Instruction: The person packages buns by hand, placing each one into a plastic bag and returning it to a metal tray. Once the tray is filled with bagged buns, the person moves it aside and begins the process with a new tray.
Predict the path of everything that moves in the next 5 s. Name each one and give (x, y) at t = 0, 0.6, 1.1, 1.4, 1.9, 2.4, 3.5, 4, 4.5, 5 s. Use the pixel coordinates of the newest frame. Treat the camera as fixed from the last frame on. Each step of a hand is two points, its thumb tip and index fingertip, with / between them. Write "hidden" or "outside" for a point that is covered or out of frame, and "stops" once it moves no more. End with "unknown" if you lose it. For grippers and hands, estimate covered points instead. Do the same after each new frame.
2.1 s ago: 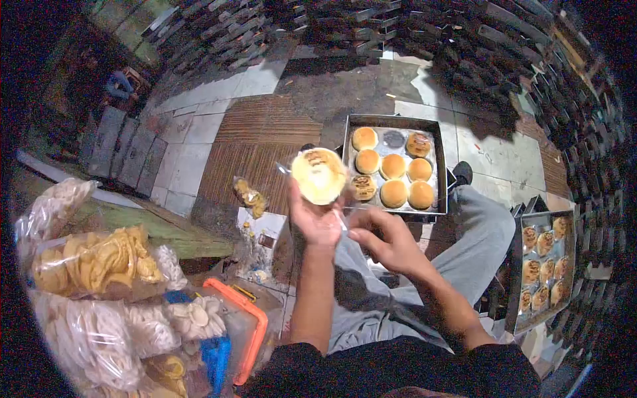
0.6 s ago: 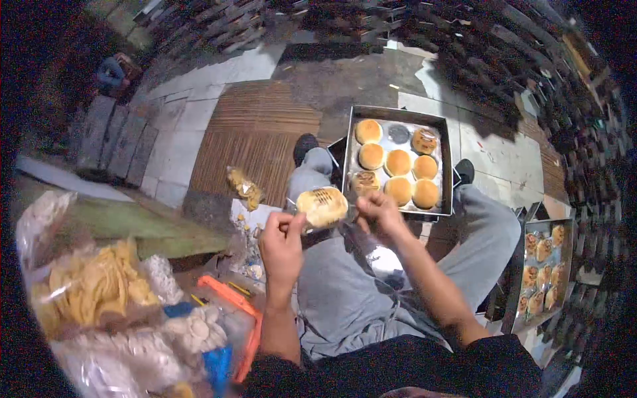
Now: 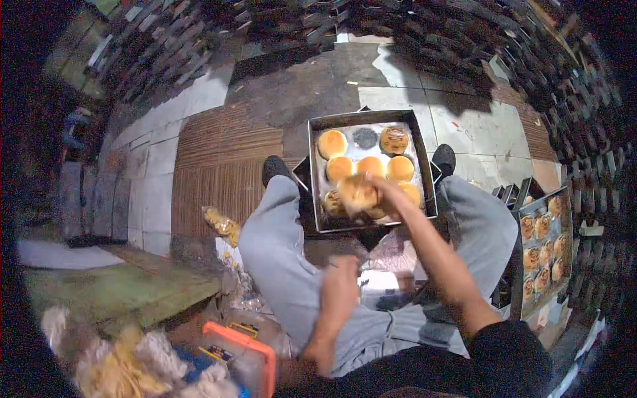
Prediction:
round bun in printed plastic bag: (357, 192) (362, 142) stops
round golden bun: (332, 144) (332, 144) (332, 144) (332, 144) (334, 148) (392, 167) (336, 207) (306, 254) (319, 265) (298, 256)
clear printed plastic bag: hidden (379, 289) (379, 241) (291, 202) (267, 205) (276, 199) (341, 202) (307, 247) (323, 261) (299, 254)
left hand: (350, 273)/(349, 264) (381, 298)/(375, 290) (391, 290)/(409, 254) (276, 206)/(278, 196) (231, 199)/(246, 182) (246, 207)/(257, 190) (302, 217)/(319, 198) (288, 284)/(285, 279) (270, 276)/(263, 279) (277, 290)/(278, 289)
right hand: (367, 180)/(363, 182) (394, 303)/(387, 294) (383, 290)/(380, 247) (318, 267)/(305, 235) (322, 143)/(326, 135) (411, 163)/(394, 153) (338, 288)/(340, 284) (330, 263)/(328, 257) (341, 254)/(342, 247) (316, 255)/(313, 262)

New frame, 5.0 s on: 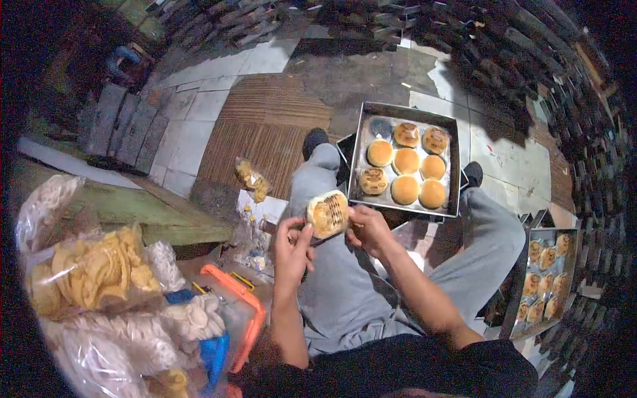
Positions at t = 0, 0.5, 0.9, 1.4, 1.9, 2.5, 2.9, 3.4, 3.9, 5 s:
round golden bun: (327, 213) (379, 158) (380, 122) stops
round golden bun: (379, 153) (379, 153) (379, 153) (379, 153) (379, 153) (377, 153) (393, 167) (392, 191) (368, 189) (355, 176)
clear printed plastic bag: (327, 213) (379, 159) (380, 122) stops
clear printed plastic bag: hidden hidden (388, 256) (404, 248) (392, 205) (316, 162) (321, 162) (330, 167) (360, 167) (352, 175)
left hand: (308, 226)/(308, 228) (384, 253)/(383, 248) (388, 270)/(386, 261) (393, 227)/(392, 227) (416, 226)/(416, 202) (295, 139)/(311, 132) (298, 147)/(315, 136) (313, 154)/(330, 148) (332, 158)/(362, 153) (329, 169)/(360, 159)
right hand: (350, 209)/(345, 216) (391, 142)/(385, 148) (394, 269)/(390, 258) (429, 242)/(430, 235) (382, 251)/(404, 199) (368, 150)/(367, 141) (389, 173)/(386, 161) (412, 182)/(400, 178) (373, 227)/(365, 202) (396, 267)/(392, 261)

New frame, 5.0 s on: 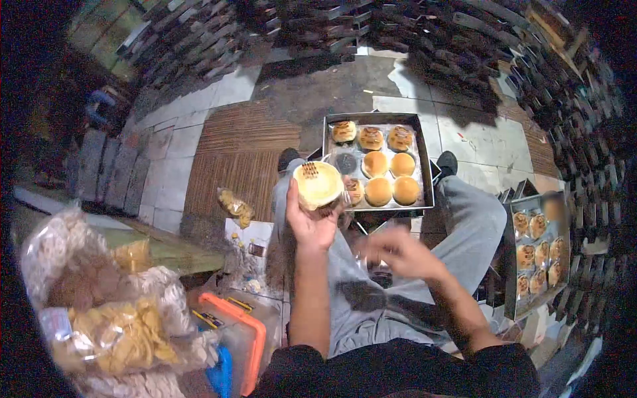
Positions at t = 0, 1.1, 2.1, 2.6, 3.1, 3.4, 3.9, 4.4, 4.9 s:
round golden bun: (317, 185) (312, 203) (345, 242) (345, 163) stops
round golden bun: (374, 163) (374, 163) (374, 163) (374, 163) (374, 163) (374, 163) (374, 163) (373, 167) (403, 154)
clear printed plastic bag: (317, 185) (317, 205) (345, 243) (345, 163) stops
clear printed plastic bag: hidden hidden hidden (369, 227) (386, 241) (392, 226) (305, 170) (297, 153) (303, 168)
left hand: (288, 181)/(317, 168) (272, 189)/(265, 193) (313, 244)/(315, 229) (358, 225)/(354, 213) (383, 261)/(380, 251) (380, 235)/(391, 221) (294, 165)/(300, 163) (280, 161)/(293, 152) (291, 168)/(302, 160)
right hand: (366, 261)/(361, 256) (332, 172)/(336, 177) (352, 214)/(345, 205) (375, 230)/(379, 229) (398, 251)/(396, 242) (389, 260)/(385, 230) (353, 207)/(352, 201) (371, 154)/(376, 148) (417, 149)/(415, 149)

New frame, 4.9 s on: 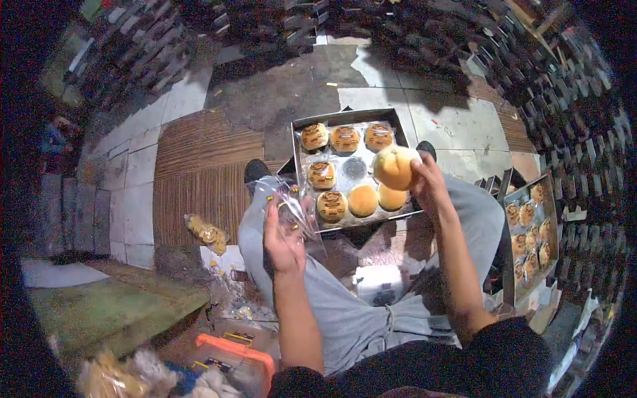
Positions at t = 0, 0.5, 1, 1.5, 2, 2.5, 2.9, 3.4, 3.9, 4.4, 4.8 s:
round golden bun: (396, 167) (376, 268) (342, 235) (316, 212) (304, 269) (321, 275) (293, 262) (342, 222) (356, 166) stops
clear printed plastic bag: (287, 209) (302, 216) (325, 216) (317, 210) (302, 263) (321, 271) (293, 261) (341, 221) (356, 166) stops
clear printed plastic bag: hidden hidden hidden hidden hidden hidden hidden hidden (371, 271) (392, 270) (369, 229)
left hand: (271, 208)/(281, 193) (289, 214)/(297, 206) (312, 227)/(332, 210) (289, 222)/(307, 201) (289, 286)/(276, 276) (277, 282)/(271, 284) (275, 294)/(276, 299) (325, 279)/(322, 265) (378, 276)/(372, 269) (378, 271)/(380, 258) (368, 229)/(368, 218)
right hand: (413, 161)/(408, 159) (396, 275)/(386, 251) (358, 272)/(344, 249) (382, 336)/(381, 335) (339, 258)/(336, 255) (347, 253)/(346, 246) (322, 253)/(325, 263) (353, 208)/(347, 198) (379, 280)/(377, 271) (404, 285)/(397, 270) (372, 288)/(372, 239)

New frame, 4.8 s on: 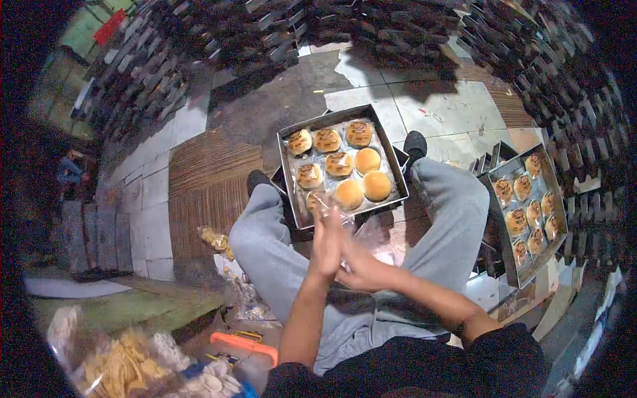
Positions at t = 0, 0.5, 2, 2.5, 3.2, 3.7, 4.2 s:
round golden bun: (367, 161) (367, 163) (309, 200) (287, 247) (288, 233) (320, 247) (374, 155)
clear printed plastic bag: (327, 214) (264, 216) (318, 198) (291, 243) (292, 232) (321, 246) (374, 155)
left hand: (327, 214)/(332, 205) (237, 199)/(246, 187) (277, 207)/(295, 188) (270, 273)/(268, 271) (232, 237)/(227, 245) (291, 272)/(291, 259) (341, 250)/(342, 246)
right hand: (338, 268)/(326, 221) (367, 150)/(376, 151) (312, 269)/(313, 267) (294, 244)/(290, 241) (283, 205)/(288, 209) (326, 218)/(308, 226) (377, 219)/(381, 218)

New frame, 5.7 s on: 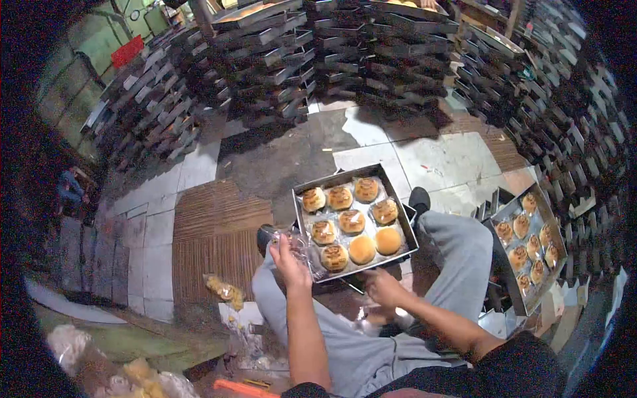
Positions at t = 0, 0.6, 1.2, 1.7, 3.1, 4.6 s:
round golden bun: (361, 249) (359, 253) (370, 284) (337, 255) (324, 317) (350, 311)
clear printed plastic bag: (296, 252) (294, 250) (315, 259) (334, 252) (322, 313) (350, 310)
left hand: (279, 238)/(279, 235) (274, 241)/(283, 229) (298, 251)/(304, 239) (323, 262)/(332, 249) (293, 324)/(289, 323) (339, 331)/(330, 312)
right hand: (367, 293)/(365, 284) (355, 248)/(355, 239) (377, 302)/(370, 268) (343, 289)/(337, 266) (337, 311)/(335, 302) (358, 294)/(348, 282)

